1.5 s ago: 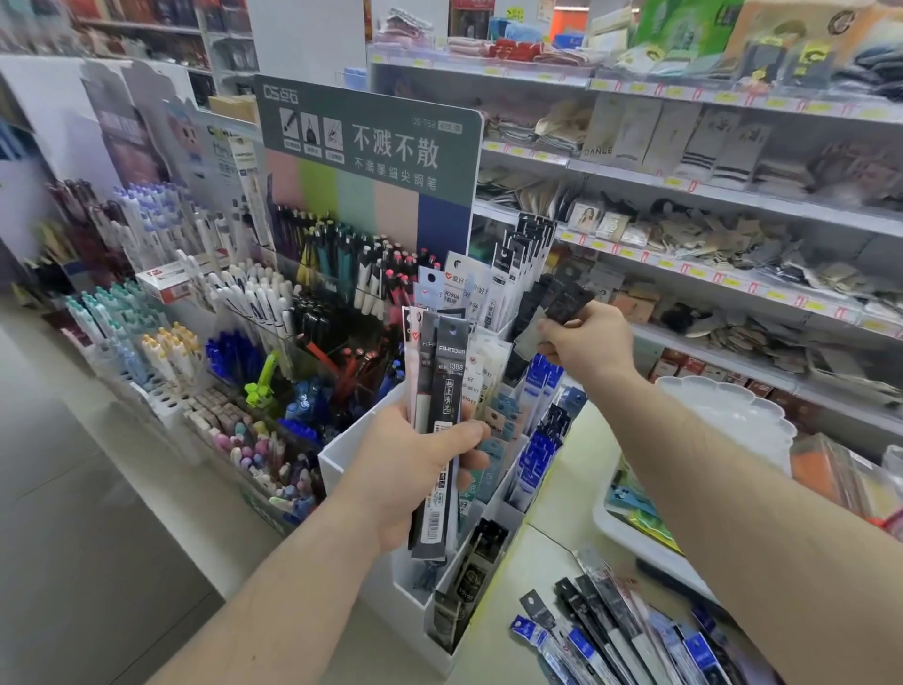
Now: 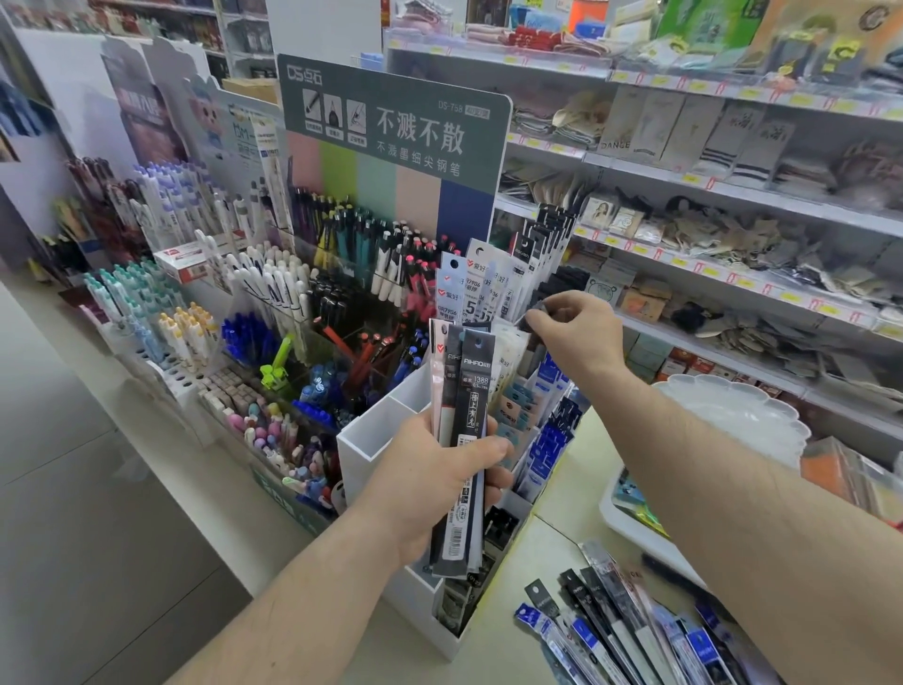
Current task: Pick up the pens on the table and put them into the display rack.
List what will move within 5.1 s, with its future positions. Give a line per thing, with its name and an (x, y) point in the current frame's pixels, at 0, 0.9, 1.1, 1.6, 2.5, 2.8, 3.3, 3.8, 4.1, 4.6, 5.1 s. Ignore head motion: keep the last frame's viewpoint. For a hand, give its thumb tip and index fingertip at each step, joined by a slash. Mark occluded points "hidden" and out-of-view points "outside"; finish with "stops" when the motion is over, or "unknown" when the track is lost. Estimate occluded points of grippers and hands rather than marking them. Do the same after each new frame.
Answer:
bunch of assorted pen refill packs: (461, 445) (478, 457) (503, 485) (542, 528) (480, 472) (451, 437) (386, 399) (377, 403) (382, 402) (391, 409) (427, 415)
translucent blue pen refill pack: hidden hidden hidden (564, 522) (590, 495) (607, 462) (583, 383) (576, 414) (549, 417) (535, 422) (532, 437)
bunch of black pen refill packs: hidden hidden hidden (589, 551) (659, 515) (675, 494) (639, 382) (624, 403) (569, 423) (546, 428) (545, 455)
left hand: (504, 444)/(490, 430) (523, 454)/(515, 451) (543, 493)/(543, 482) (572, 532)/(587, 516) (508, 484)/(511, 468) (476, 447)/(474, 425) (418, 400)/(421, 382) (406, 406)/(405, 385) (412, 406)/(411, 388) (421, 414)/(418, 393) (458, 423)/(456, 402)
right hand: (531, 309)/(535, 307) (542, 334)/(546, 336) (501, 446)/(527, 440) (578, 491)/(570, 493) (628, 445)/(632, 482) (642, 430)/(640, 460) (593, 365)/(587, 404) (589, 401)/(588, 436) (546, 417)/(566, 456) (521, 430)/(543, 467) (500, 472)/(526, 474)

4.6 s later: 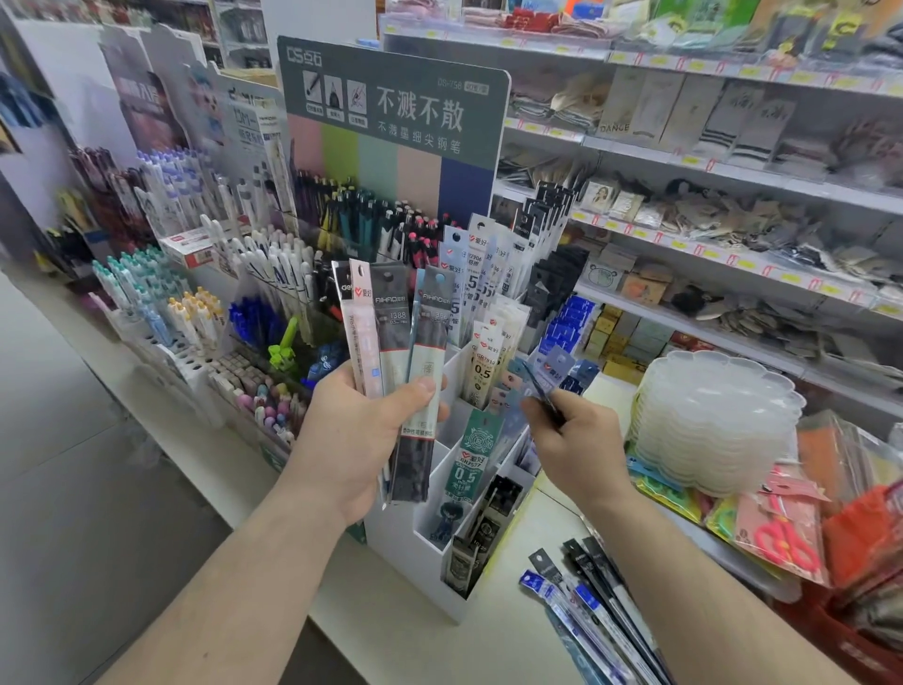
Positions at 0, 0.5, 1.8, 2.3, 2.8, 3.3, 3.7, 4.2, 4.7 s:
bunch of assorted pen refill packs: (398, 377) (432, 382) (553, 458) (550, 460) (553, 452) (552, 453) (538, 426) (550, 431) (549, 443)
bunch of black pen refill packs: (547, 398) (547, 425) (643, 461) (635, 470) (623, 480) (626, 486) (657, 480) (631, 481) (630, 491)
light blue and pink refill packs: hidden hidden (569, 465) (545, 449) (563, 449) (557, 446) (537, 419) (555, 425) (556, 440)
left hand: (427, 381)/(423, 362) (462, 389)/(460, 370) (575, 434)/(582, 458) (569, 463)/(599, 454) (596, 460)/(599, 456) (587, 469)/(598, 465) (564, 433)/(566, 424) (586, 443)/(577, 438) (600, 451)/(590, 453)
right hand: (523, 401)/(545, 435) (503, 442)/(529, 443) (651, 427)/(635, 427) (636, 434)/(626, 440) (619, 440)/(624, 457) (623, 449)/(633, 465) (656, 446)/(651, 456) (640, 448)/(637, 459) (637, 451)/(618, 453)

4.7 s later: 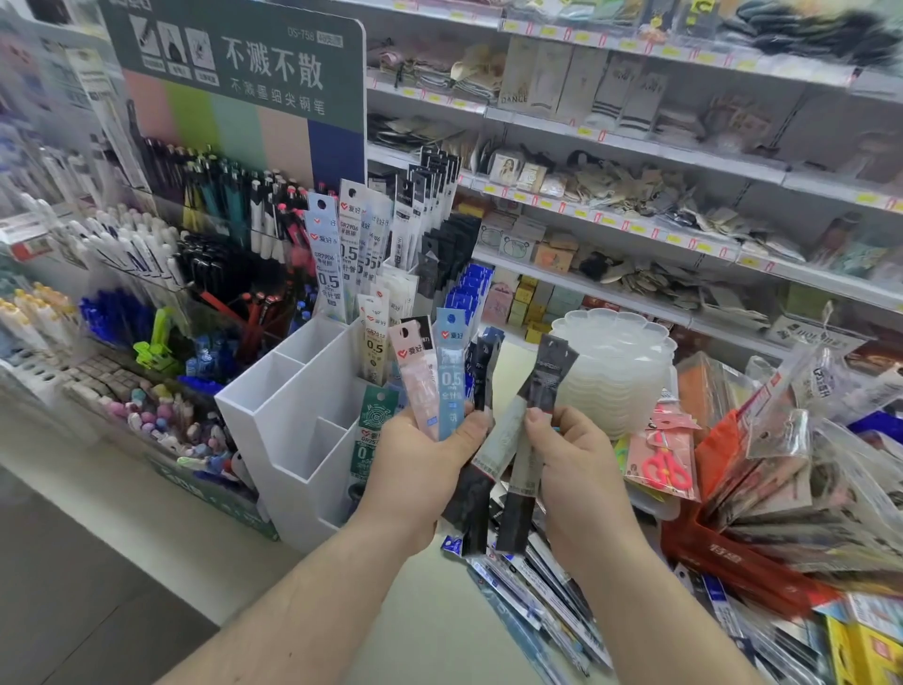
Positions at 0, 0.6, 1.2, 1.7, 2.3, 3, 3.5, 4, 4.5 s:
bunch of assorted pen refill packs: (440, 410) (442, 408) (440, 404) (407, 377) (336, 334) (336, 352) (352, 355) (365, 359) (345, 369)
bunch of black pen refill packs: (519, 445) (503, 446) (491, 434) (457, 406) (476, 254) (441, 263) (435, 268) (438, 267) (438, 261)
light blue and pink refill packs: (447, 405) (454, 404) (453, 398) (418, 371) (348, 328) (347, 343) (363, 345) (376, 348) (356, 358)
left hand: (488, 410)/(481, 414) (495, 420)/(490, 404) (487, 421)/(483, 396) (448, 396)/(446, 375) (382, 348)/(383, 336) (380, 361)/(386, 352) (394, 361)/(397, 355) (410, 356)/(415, 363) (384, 362)/(391, 370)
right hand: (524, 406)/(506, 410) (503, 409)/(497, 422) (491, 398)/(461, 398) (449, 388)/(435, 388) (461, 264)/(464, 263) (429, 283)/(435, 296) (423, 286)/(440, 306) (415, 286)/(440, 310) (431, 291)/(425, 301)

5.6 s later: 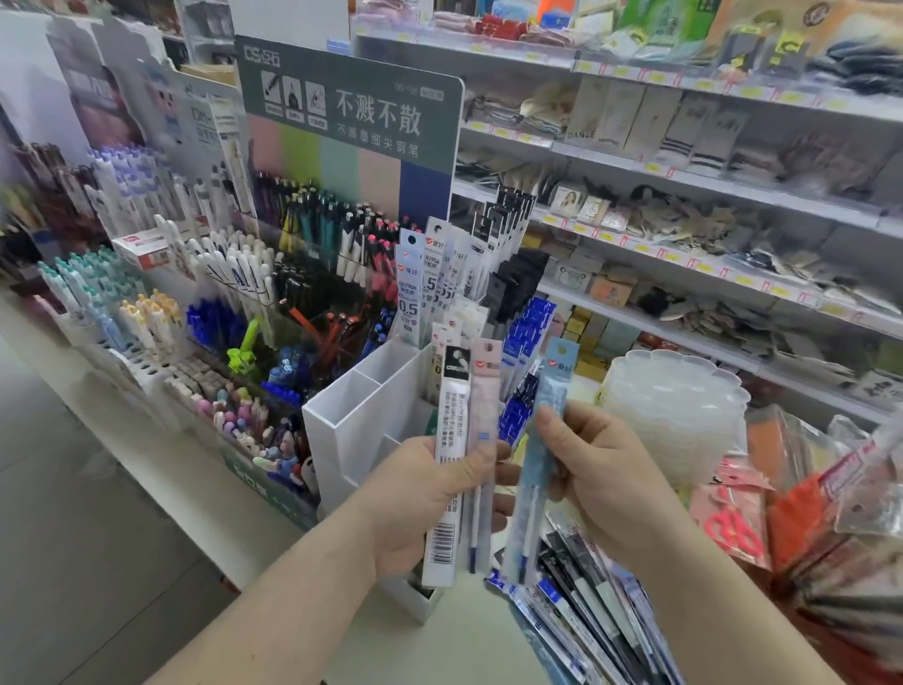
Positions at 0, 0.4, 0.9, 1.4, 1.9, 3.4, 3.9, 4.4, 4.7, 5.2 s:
bunch of assorted pen refill packs: (466, 459) (479, 481) (477, 482) hidden hidden hidden hidden hidden hidden hidden
light blue and pink refill packs: (538, 463) (517, 496) (522, 489) (555, 449) (519, 410) (476, 395) stops
white refill pack with black top: (447, 463) (472, 470) (475, 475) (375, 435) (408, 421) (413, 435) (487, 410) (551, 224) (495, 240) (485, 257)
left hand: (496, 447)/(510, 450) (513, 462)/(527, 474) (503, 488)/(508, 506) (399, 443)/(417, 439) (428, 457)/(420, 438) (418, 405)/(447, 402) (481, 437)/(499, 412) (442, 339)/(450, 325) (435, 344)/(444, 337) (469, 354)/(478, 347)
right hand: (535, 412)/(516, 431) (505, 460)/(499, 457) (522, 472)/(513, 481) (557, 438)/(550, 440) (519, 404)/(515, 413) (496, 443)/(491, 431) (485, 412)/(487, 427) (547, 220)/(548, 242) (497, 234)/(496, 251) (473, 266)/(485, 265)

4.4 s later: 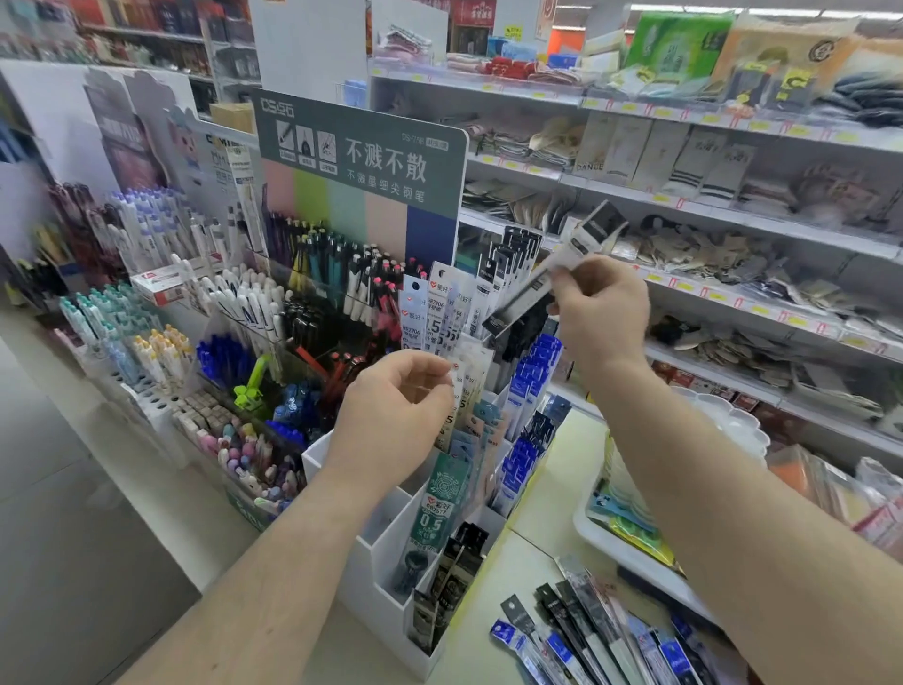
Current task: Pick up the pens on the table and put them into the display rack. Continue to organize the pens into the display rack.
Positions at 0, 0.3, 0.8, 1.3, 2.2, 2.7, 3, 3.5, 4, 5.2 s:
white refill pack with black top: (555, 268) (500, 282) (491, 296) hidden hidden hidden hidden hidden hidden hidden
bunch of blue and black refill packs: (571, 633) (571, 633) (571, 633) (571, 633) (587, 662) (651, 658) (633, 665) (524, 655) (518, 638) (540, 654)
left hand: (445, 385)/(452, 372) (438, 389)/(446, 383) (471, 401)/(481, 396) (566, 588)/(581, 584) (508, 676)/(512, 652) (553, 674)/(544, 657) outside/(606, 613) (564, 673)/(514, 591) (532, 641)/(521, 600) (564, 658)/(569, 643)
right hand: (551, 264)/(552, 286) (502, 275)/(501, 293) (479, 306)/(490, 304) (604, 536)/(596, 538) outside/(596, 668) (622, 665)/(629, 626) (580, 668)/(582, 626) outside/(511, 622) (604, 651)/(622, 615) (576, 653)/(571, 648)

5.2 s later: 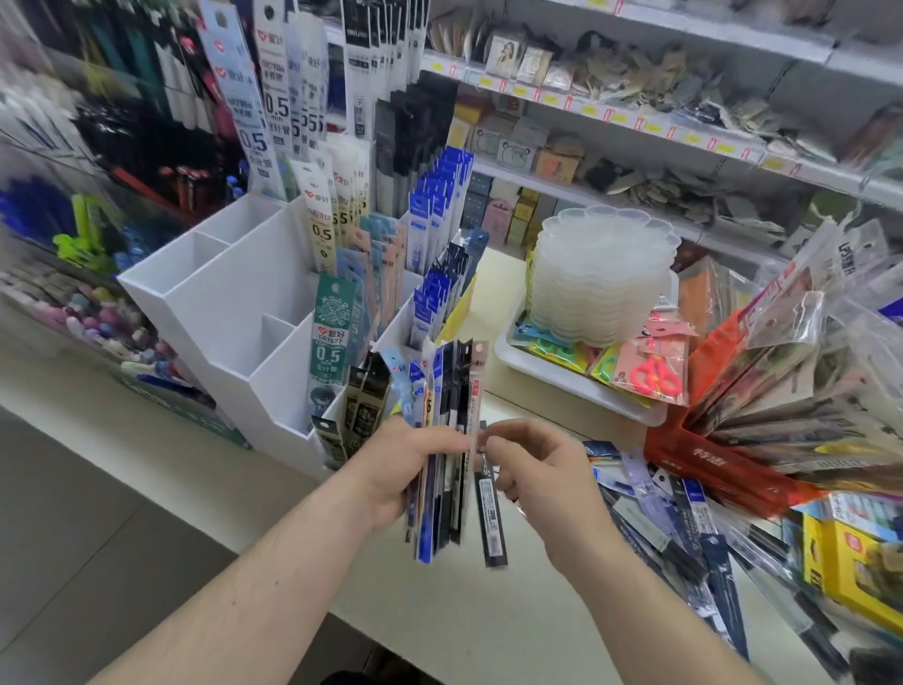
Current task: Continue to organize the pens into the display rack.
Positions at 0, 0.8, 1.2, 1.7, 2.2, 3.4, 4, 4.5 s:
bunch of blue and black refill packs: (440, 445) (451, 430) (452, 431) (423, 417) (413, 406) (404, 397) (353, 367) (258, 265)
pair of black pen refill packs: hidden hidden (488, 423) (504, 379) (495, 386) (462, 377) (430, 352) (477, 135)
left hand: (473, 451)/(479, 440) (464, 421)/(509, 414) (486, 422)/(498, 415) (454, 402)/(480, 397) (466, 385)/(464, 381) (467, 397)/(459, 363) (425, 365)/(422, 334) (336, 257)/(330, 261)
right hand: (486, 446)/(480, 442) (461, 432)/(480, 418) (465, 440)/(476, 435) (455, 416)/(460, 393) (476, 394)/(471, 390) (466, 396)/(469, 373) (411, 341)/(418, 349) (455, 147)/(460, 148)

